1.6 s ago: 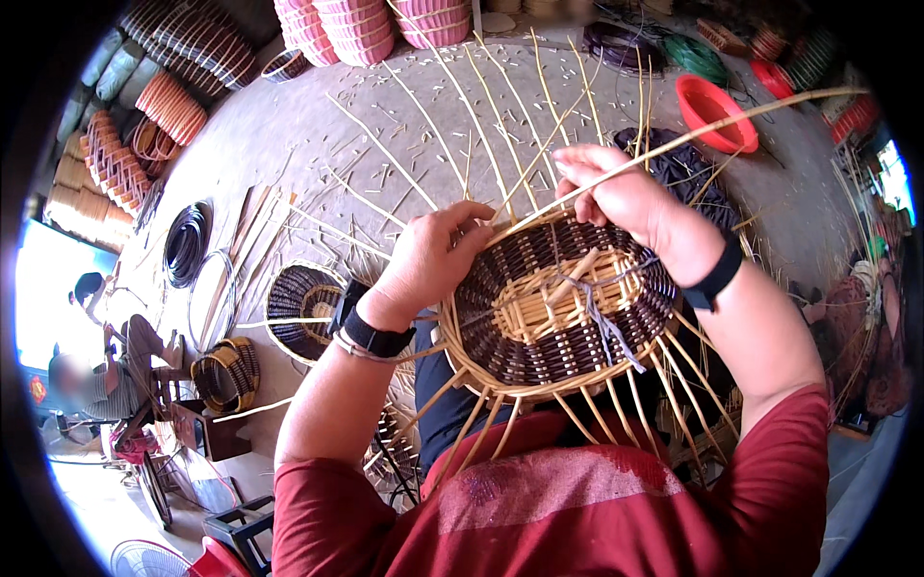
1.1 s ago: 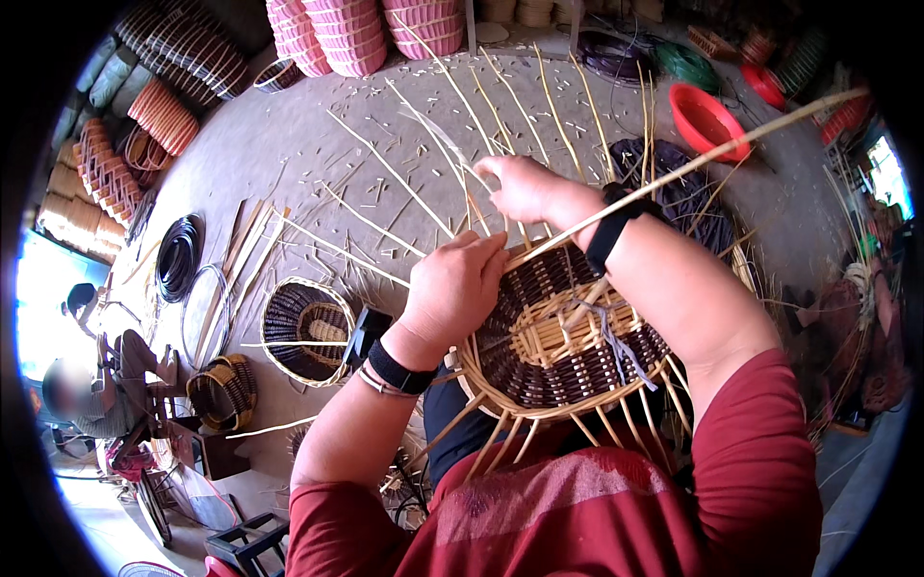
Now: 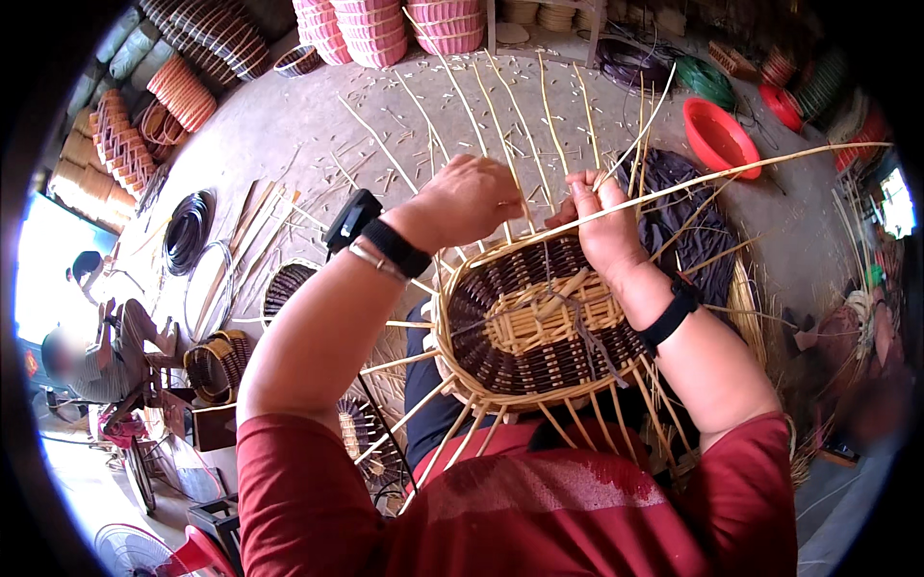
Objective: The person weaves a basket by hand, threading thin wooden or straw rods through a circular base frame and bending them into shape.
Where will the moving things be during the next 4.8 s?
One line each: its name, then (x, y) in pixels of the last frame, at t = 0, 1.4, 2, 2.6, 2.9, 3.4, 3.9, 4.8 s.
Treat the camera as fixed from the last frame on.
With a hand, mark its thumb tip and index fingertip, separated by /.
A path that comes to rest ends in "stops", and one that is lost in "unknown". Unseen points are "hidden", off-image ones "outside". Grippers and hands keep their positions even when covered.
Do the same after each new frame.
oval wicker basket with radiating stakes: (546, 314) (564, 317) stops
long pale weaving rod: (679, 186) (655, 139) (595, 108) (605, 108) (492, 135) hidden hidden hidden
left hand: (527, 220)/(526, 211) (549, 256)/(543, 250) (541, 245)/(534, 236) (548, 244)/(535, 242) (543, 248)/(530, 244) (545, 249)/(536, 244) (566, 250)/(543, 226) (561, 264)/(539, 247)
right hand: (584, 191)/(577, 196) (561, 230)/(577, 224) (536, 201)/(545, 185) (569, 180)/(573, 200) (518, 191)/(526, 188) (573, 212)/(565, 188) (590, 259)/(588, 236) (586, 210)/(579, 200)

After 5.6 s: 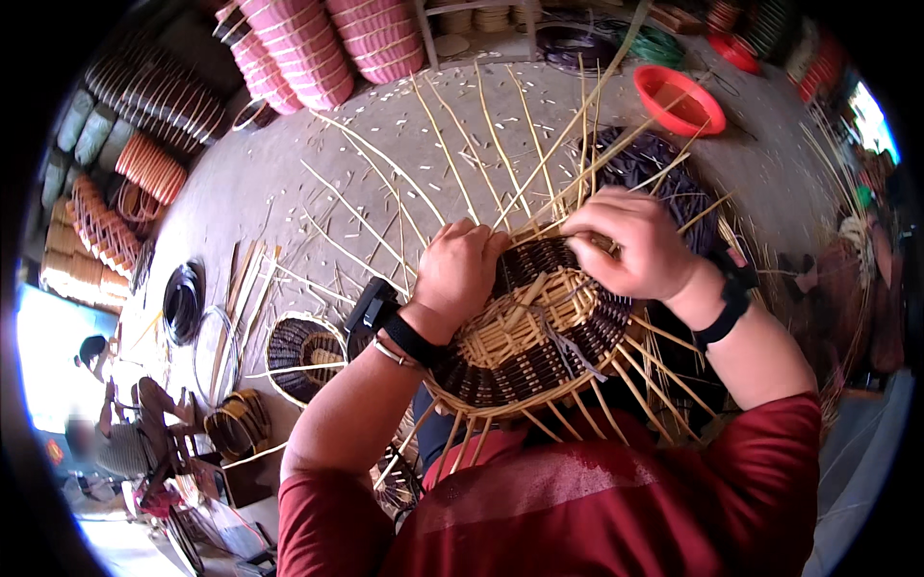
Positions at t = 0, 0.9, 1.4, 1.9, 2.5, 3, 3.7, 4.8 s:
oval wicker basket with radiating stakes: (528, 320) (535, 338) (546, 327) (532, 334) (524, 332) (535, 326) (538, 321) (495, 310)
left hand: (507, 256)/(497, 262) (522, 279)/(518, 276) (547, 288)/(527, 249) (532, 294)/(526, 261) (535, 275)/(534, 241) (533, 263)/(529, 258) (558, 271)/(536, 234) (521, 242)/(515, 238)
right hand: (583, 246)/(580, 233) (546, 226)/(542, 217) (524, 221)/(528, 214) (540, 191)/(556, 175) (575, 209)/(561, 216) (686, 201)/(705, 171) (537, 204)/(537, 195) (581, 199)/(599, 177)

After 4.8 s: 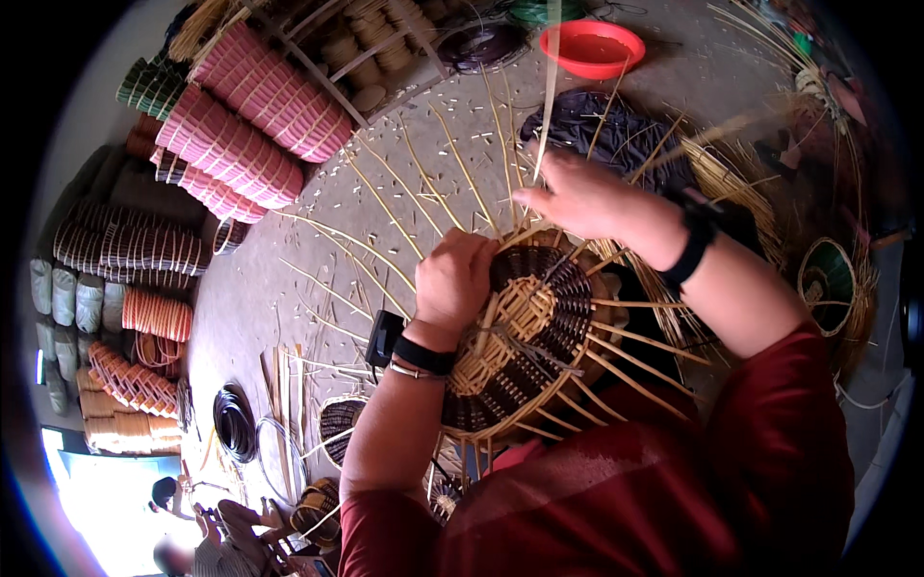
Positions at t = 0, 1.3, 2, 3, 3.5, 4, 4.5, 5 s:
oval wicker basket with radiating stakes: (505, 332) (527, 344) (507, 336) (518, 342) (517, 336) (512, 350) (497, 348) (509, 345)
left hand: (502, 259)/(497, 257) (536, 275)/(518, 254) (505, 255)/(502, 250) (544, 268)/(526, 246) (542, 268)/(526, 240) (536, 278)/(524, 258) (531, 230)/(518, 191) (534, 232)/(528, 221)
right hand: (538, 195)/(548, 165) (574, 197)/(567, 194) (534, 229)/(539, 240) (512, 208)/(507, 175) (553, 226)/(549, 221) (579, 252)/(563, 255) (566, 259)/(547, 259) (575, 261)/(566, 258)

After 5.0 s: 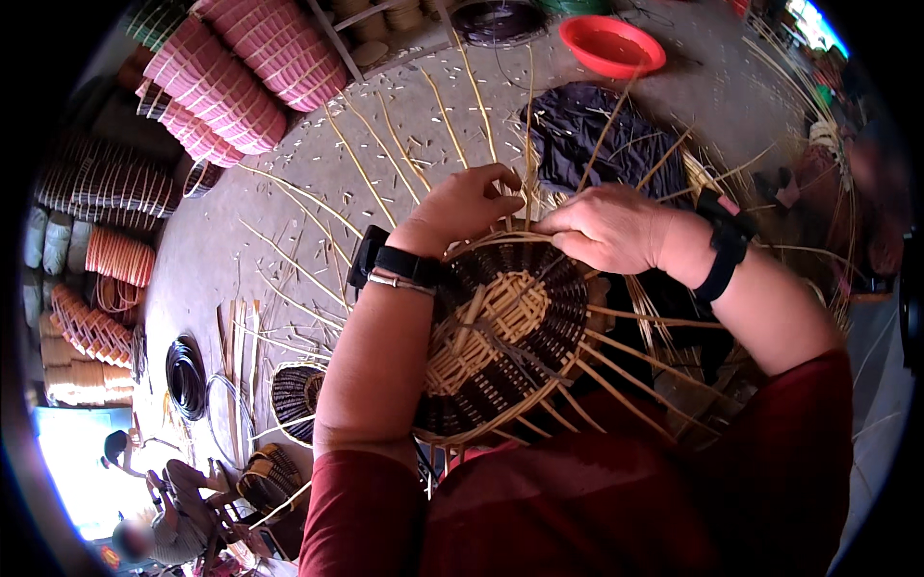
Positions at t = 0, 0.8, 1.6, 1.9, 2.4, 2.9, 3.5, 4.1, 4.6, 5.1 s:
left hand: (528, 216)/(522, 203) (540, 222)/(531, 199) (538, 231)/(522, 209) (530, 232)/(514, 211) (534, 234)/(518, 211) (535, 234)/(515, 209) (538, 234)/(516, 207) (534, 260)/(532, 227) stops
right hand: (569, 253)/(558, 249) (556, 223)/(587, 212) (535, 192)/(532, 170) (539, 191)/(549, 154) (532, 175)/(535, 154) (530, 175)/(527, 133) (582, 218)/(559, 221) (576, 247)/(549, 242) (582, 246)/(580, 245) (562, 242)/(576, 245)

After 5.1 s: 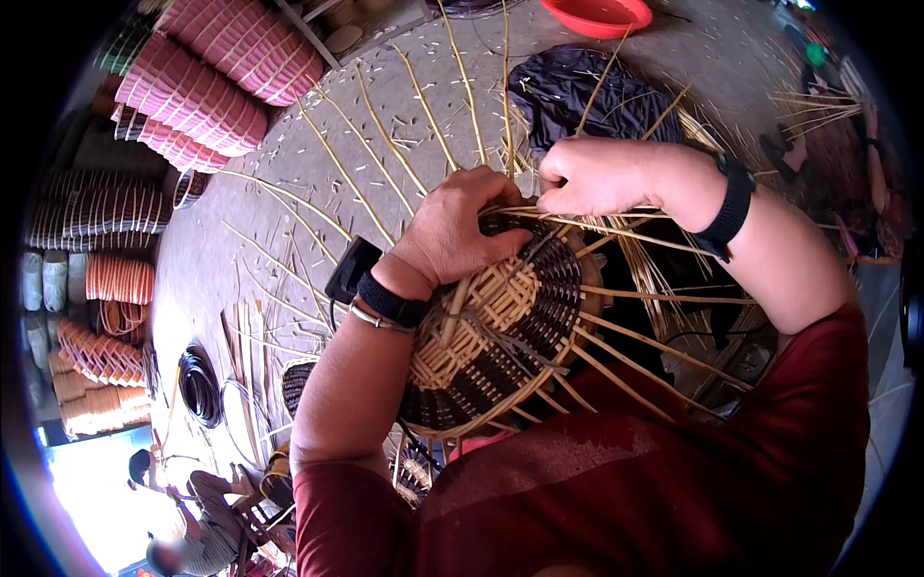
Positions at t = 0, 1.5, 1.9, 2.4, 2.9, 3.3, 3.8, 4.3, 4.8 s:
oval wicker basket with radiating stakes: (474, 317) (482, 324) (446, 336) (401, 387) (402, 395) (434, 370) (480, 320) (485, 317) (493, 310)
loose pale willow rod: hidden hidden hidden hidden hidden (677, 308) (853, 157) hidden (611, 185)
left hand: (529, 245)/(522, 209) (545, 261)/(538, 222) (489, 278)/(487, 237) (455, 315)/(431, 265) (477, 306)/(431, 256) (488, 296)/(478, 243) (527, 254)/(525, 211) (533, 221)/(534, 208) (526, 174)/(527, 188)
right hand: (558, 218)/(573, 220) (600, 244)/(582, 246) (799, 184)/(790, 179) (654, 322)/(651, 325) (658, 326)/(657, 319) (692, 303)/(688, 303) (868, 219)/(861, 205) unknown

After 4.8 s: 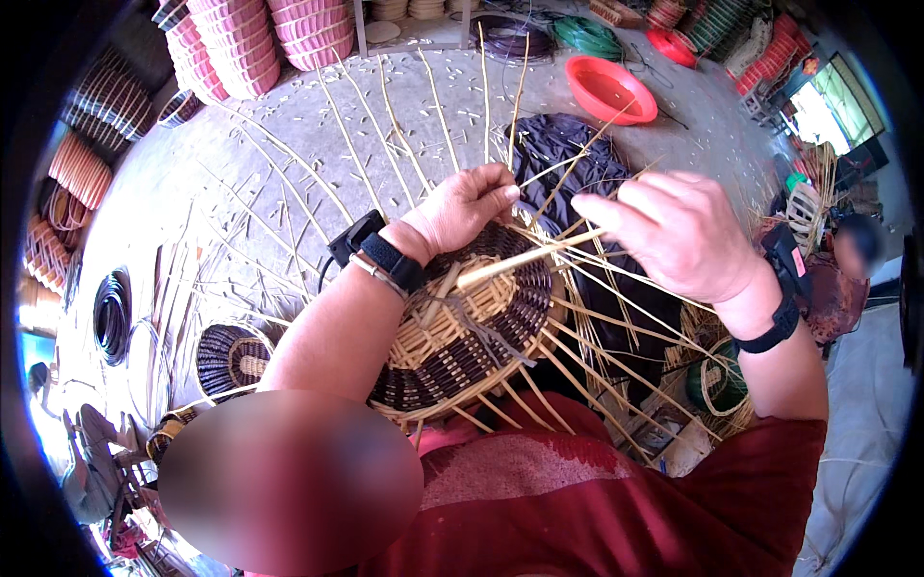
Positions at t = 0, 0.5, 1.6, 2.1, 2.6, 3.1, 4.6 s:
loose pale willow rod: (614, 224) (690, 238) (719, 196) (725, 161) (527, 190) (603, 140) hidden
left hand: (528, 205)/(522, 217) (532, 188)/(526, 212) (565, 187)/(561, 190) (537, 159)/(526, 128) (504, 111)/(557, 131) (551, 184)/(570, 212) (232, 159)/(243, 146)
right hand: (633, 237)/(605, 215) (583, 257)/(557, 228) (597, 168)/(603, 170) (637, 104)/(613, 85) (482, 409)/(469, 404) (680, 121)/(644, 114) (726, 383)/(704, 396)

